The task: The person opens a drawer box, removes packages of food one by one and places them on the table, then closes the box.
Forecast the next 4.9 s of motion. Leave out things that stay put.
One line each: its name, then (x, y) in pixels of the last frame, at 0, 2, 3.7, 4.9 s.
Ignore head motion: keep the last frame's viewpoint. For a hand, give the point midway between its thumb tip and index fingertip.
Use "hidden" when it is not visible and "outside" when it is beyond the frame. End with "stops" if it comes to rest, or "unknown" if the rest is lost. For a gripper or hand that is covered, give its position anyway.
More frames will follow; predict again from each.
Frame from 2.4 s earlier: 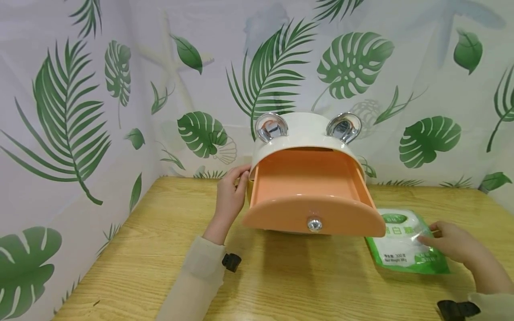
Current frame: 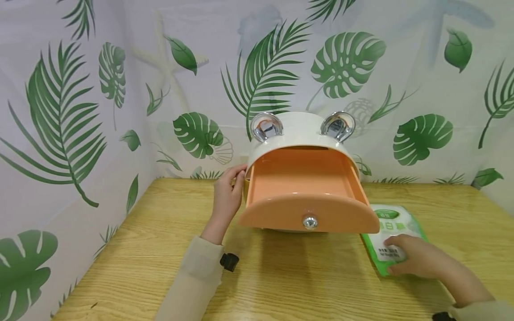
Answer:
green and white sugar packet: (395, 235) hidden (371, 197) (375, 201)

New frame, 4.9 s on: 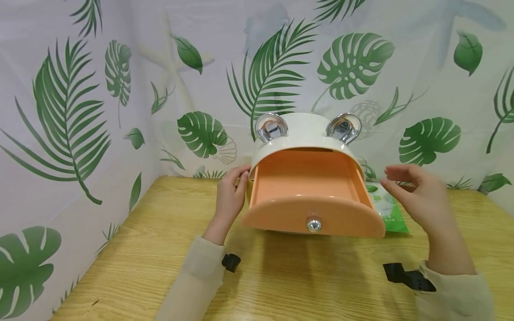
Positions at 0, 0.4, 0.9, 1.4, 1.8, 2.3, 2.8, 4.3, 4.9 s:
orange drawer with silver knob: (312, 200) (312, 200) (312, 200) (312, 200) (312, 200) (311, 198) (312, 195) (310, 181) (309, 177)
right hand: (380, 175) (388, 176) (375, 197) (338, 219) (311, 229) (311, 224) (318, 216) (311, 193) (309, 188)

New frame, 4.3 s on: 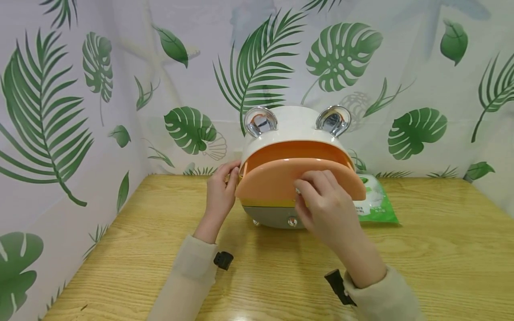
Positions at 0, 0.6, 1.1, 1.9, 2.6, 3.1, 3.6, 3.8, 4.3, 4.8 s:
orange drawer with silver knob: (300, 176) (300, 172) (299, 169) (298, 166) (298, 163) stops

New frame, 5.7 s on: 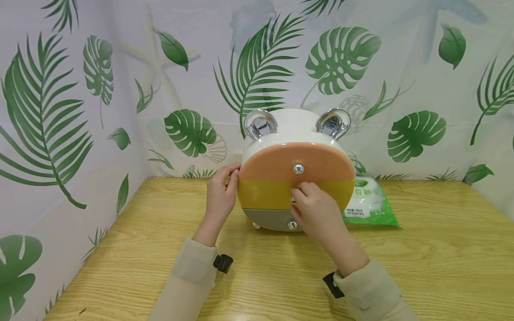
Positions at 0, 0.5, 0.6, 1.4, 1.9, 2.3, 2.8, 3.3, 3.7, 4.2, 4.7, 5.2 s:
yellow drawer with silver knob: (293, 195) (294, 195) (294, 195) (295, 197) (297, 200) (299, 206) (301, 210) (301, 215) (302, 219) stops
right hand: (296, 197) (297, 199) (296, 198) (298, 197) (300, 203) (300, 209) (304, 216) (306, 222) (306, 229) stops

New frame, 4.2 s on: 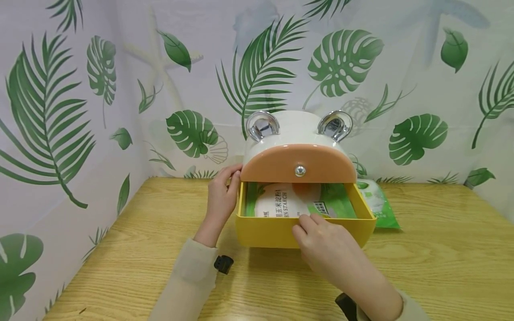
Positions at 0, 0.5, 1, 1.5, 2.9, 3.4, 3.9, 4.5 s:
yellow drawer with silver knob: (304, 221) (304, 221) (305, 223) (305, 226) (306, 234) stops
right hand: (306, 232) (307, 232) (307, 234) (306, 238) (306, 247) (306, 249) stops

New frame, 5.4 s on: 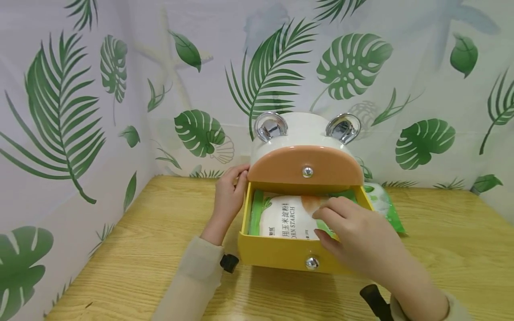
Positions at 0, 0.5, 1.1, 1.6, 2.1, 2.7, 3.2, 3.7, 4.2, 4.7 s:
corn starch packet: (304, 218) (304, 218) (304, 218) (302, 219) (301, 218) (299, 216) (298, 214) (296, 212) stops
right hand: (319, 222) (312, 217) (311, 224) (311, 232) (314, 230) (314, 221) (313, 215) (318, 203) (323, 196) (331, 193)

